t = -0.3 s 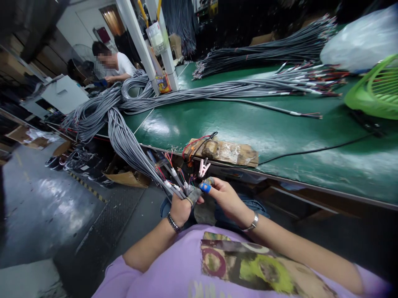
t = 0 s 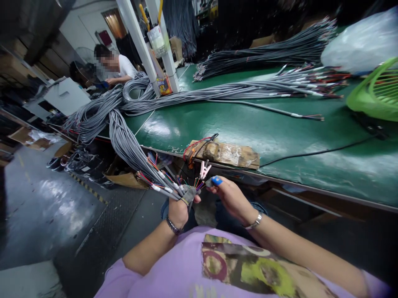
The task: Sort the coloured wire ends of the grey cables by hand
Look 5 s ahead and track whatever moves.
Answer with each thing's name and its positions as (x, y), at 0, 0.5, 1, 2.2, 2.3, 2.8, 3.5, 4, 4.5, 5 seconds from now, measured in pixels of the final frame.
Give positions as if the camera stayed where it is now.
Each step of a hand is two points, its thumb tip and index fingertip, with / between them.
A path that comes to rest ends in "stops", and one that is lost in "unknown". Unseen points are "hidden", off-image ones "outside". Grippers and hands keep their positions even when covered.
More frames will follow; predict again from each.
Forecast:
left hand: (194, 188)/(197, 194) (201, 184)/(203, 193) (202, 184)/(203, 191) (199, 188)/(201, 195) (200, 186)/(200, 193) (202, 184)/(203, 189) (200, 188)/(202, 196) (202, 182)/(205, 191) (200, 186)/(202, 195) (207, 195)/(206, 200)
right hand: (212, 177)/(210, 186) (210, 163)/(203, 173) (210, 161)/(202, 168) (213, 172)/(207, 182) (212, 165)/(204, 175) (211, 161)/(202, 173) (209, 164)/(203, 170) (211, 161)/(200, 172) (211, 166)/(202, 177) (205, 187)/(203, 191)

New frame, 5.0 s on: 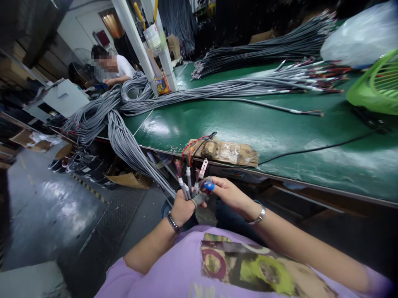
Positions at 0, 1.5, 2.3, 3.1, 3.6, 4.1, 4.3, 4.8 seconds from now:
left hand: (206, 194)/(206, 199) (199, 185)/(201, 191) (202, 185)/(202, 192) (201, 182)/(202, 190) (200, 181)/(202, 189) (199, 187)/(201, 193) (198, 187)/(201, 194) (201, 190)/(204, 198)
right hand: (204, 186)/(202, 190) (205, 164)/(201, 173) (210, 159)/(199, 168) (208, 159)/(199, 168) (206, 159)/(200, 166) (212, 163)/(200, 172) (208, 177)/(202, 183) (200, 184)/(204, 189)

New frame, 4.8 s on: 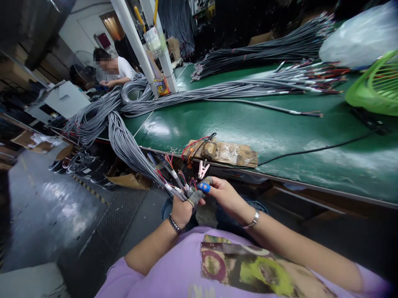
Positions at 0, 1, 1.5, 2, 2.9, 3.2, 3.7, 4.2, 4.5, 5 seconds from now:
left hand: (201, 191)/(203, 199) (203, 185)/(203, 192) (202, 186)/(201, 194) (198, 184)/(200, 191) (203, 190)/(204, 199) (202, 191)/(203, 198) (198, 187)/(200, 193) (203, 183)/(203, 191) (202, 185)/(203, 191) (197, 185)/(199, 191)
right hand: (199, 185)/(203, 190) (207, 163)/(199, 169) (209, 160)/(200, 170) (207, 164)/(204, 173) (202, 187)/(203, 189) (201, 186)/(204, 190) (207, 168)/(200, 176) (207, 162)/(200, 171) stops

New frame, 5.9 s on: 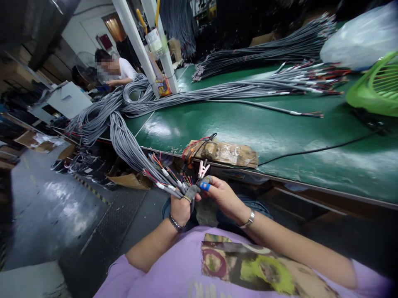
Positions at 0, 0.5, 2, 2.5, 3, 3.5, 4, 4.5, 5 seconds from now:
left hand: (195, 185)/(199, 195) (194, 186)/(198, 194) (199, 182)/(200, 190) (200, 182)/(200, 189) (195, 183)/(197, 191) (199, 180)/(199, 187) (197, 183)/(197, 191) stops
right hand: (200, 185)/(204, 188) (207, 170)/(203, 179) (205, 163)/(201, 170) (207, 161)/(201, 167) (208, 163)/(202, 170) (206, 159)/(199, 167) (212, 160)/(201, 171) (207, 164)/(205, 171) (207, 159)/(201, 166)

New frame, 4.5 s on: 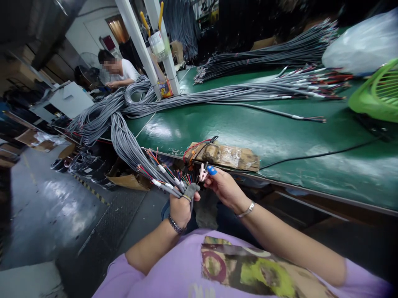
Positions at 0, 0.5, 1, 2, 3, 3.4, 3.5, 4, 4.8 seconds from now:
bundle of grey cables with coloured wire ends: (134, 154) (135, 155) (134, 154) (135, 154) (137, 155) (133, 161) (132, 163) (126, 177) (123, 171)
left hand: (194, 184)/(197, 192) (195, 185)/(196, 194) (195, 186)/(196, 195) (197, 191)/(198, 198) (202, 187)/(201, 195) (195, 190)/(196, 186) (198, 194)/(197, 189) (207, 221)/(208, 210) (186, 208)/(195, 203)
right hand: (208, 166)/(205, 174) (208, 162)/(202, 169) (210, 162)/(203, 171) (206, 176)/(206, 183) (213, 163)/(204, 173) (211, 182)/(213, 189) (206, 190)/(208, 196) (201, 214)/(202, 215) (201, 209)/(204, 213)

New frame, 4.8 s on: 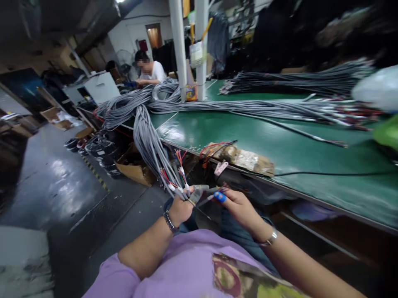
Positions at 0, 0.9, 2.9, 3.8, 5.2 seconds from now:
bundle of grey cables with coloured wire ends: (150, 149) (158, 142) stops
left hand: (202, 191)/(208, 191) (212, 186)/(211, 193) (214, 188)/(211, 195) (221, 181)/(219, 188) (221, 179)/(219, 186)
right hand: (215, 195)/(215, 203) (217, 184)/(217, 189) (213, 184)/(215, 189) (228, 161)/(219, 167) (224, 162)/(219, 166)

